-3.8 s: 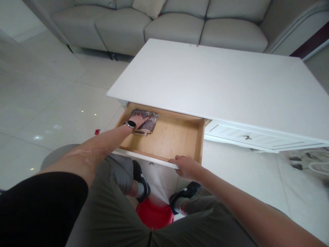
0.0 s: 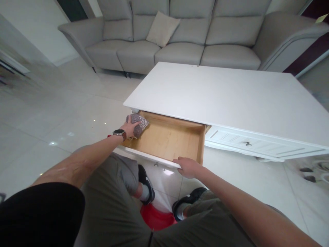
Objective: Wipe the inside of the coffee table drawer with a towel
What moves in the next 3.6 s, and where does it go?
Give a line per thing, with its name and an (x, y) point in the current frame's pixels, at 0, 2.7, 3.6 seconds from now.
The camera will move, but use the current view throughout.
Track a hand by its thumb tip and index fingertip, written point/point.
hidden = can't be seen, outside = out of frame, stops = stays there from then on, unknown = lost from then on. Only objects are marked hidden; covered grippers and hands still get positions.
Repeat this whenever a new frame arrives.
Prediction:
left hand: (137, 139)/(140, 122) (138, 138)/(137, 135) (143, 135)/(142, 130)

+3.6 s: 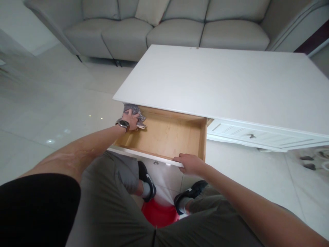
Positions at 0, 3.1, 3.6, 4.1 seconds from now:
purple patterned towel: (134, 117) (172, 118) (160, 114) (157, 115)
right hand: (180, 168)/(175, 164) (169, 123)/(177, 117) (155, 116)/(156, 109) (155, 117)/(154, 110)

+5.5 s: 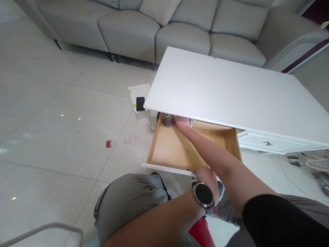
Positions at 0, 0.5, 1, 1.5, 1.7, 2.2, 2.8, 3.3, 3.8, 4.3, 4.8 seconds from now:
purple patterned towel: (175, 121) (219, 130) (188, 124) (214, 129) (216, 133) (197, 141) (215, 136) (230, 146) (225, 138) (227, 160) (238, 173)
right hand: (174, 122)/(172, 112) (220, 131)/(222, 126) (185, 125)/(185, 116) (214, 130)/(212, 123) (219, 136)/(213, 127) (200, 157)/(195, 140) (219, 141)/(213, 140) (225, 155)/(222, 153) (223, 142)/(220, 140) (225, 164)/(223, 162) (233, 168)/(235, 169)

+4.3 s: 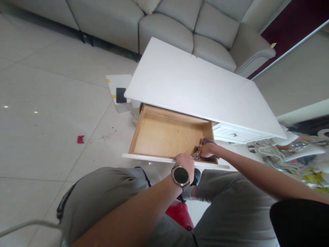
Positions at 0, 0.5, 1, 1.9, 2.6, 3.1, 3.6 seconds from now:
purple patterned towel: (205, 150) (212, 159) (138, 148) (201, 141) (178, 134) (171, 134) (188, 135)
wooden drawer with white front: (173, 137) (174, 136) (174, 136) (174, 136) (172, 137) (168, 137) (165, 138)
left hand: (187, 161)/(188, 164) (206, 181)/(206, 178) (202, 188)/(201, 190) (202, 185)/(200, 186) (190, 155)/(188, 158) (171, 149)/(170, 128) (194, 149)/(195, 131)
right hand: (202, 154)/(201, 152) (209, 156)/(210, 156) (140, 151)/(138, 151) (203, 140)/(198, 138) (198, 163)/(195, 158) (191, 163)/(184, 161) (185, 166)/(179, 163)

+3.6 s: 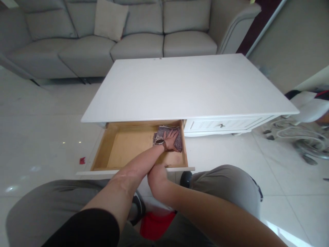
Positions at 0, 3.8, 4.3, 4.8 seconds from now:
purple patterned towel: (169, 139) (176, 138) (155, 134) (137, 130)
left hand: (179, 151)/(179, 132) (175, 140)/(175, 133) unknown
right hand: (154, 174)/(152, 172) (151, 173)/(151, 166) stops

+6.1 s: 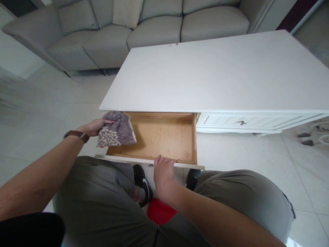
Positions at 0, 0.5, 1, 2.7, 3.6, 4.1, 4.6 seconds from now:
purple patterned towel: (138, 124) (123, 129) (120, 122) (184, 155) (135, 150) (158, 119) (173, 107)
right hand: (158, 168)/(159, 156) (161, 165)/(161, 157) (161, 166)/(161, 158) (151, 196)/(151, 195) (141, 159)/(143, 140) (166, 107)/(170, 103) unknown

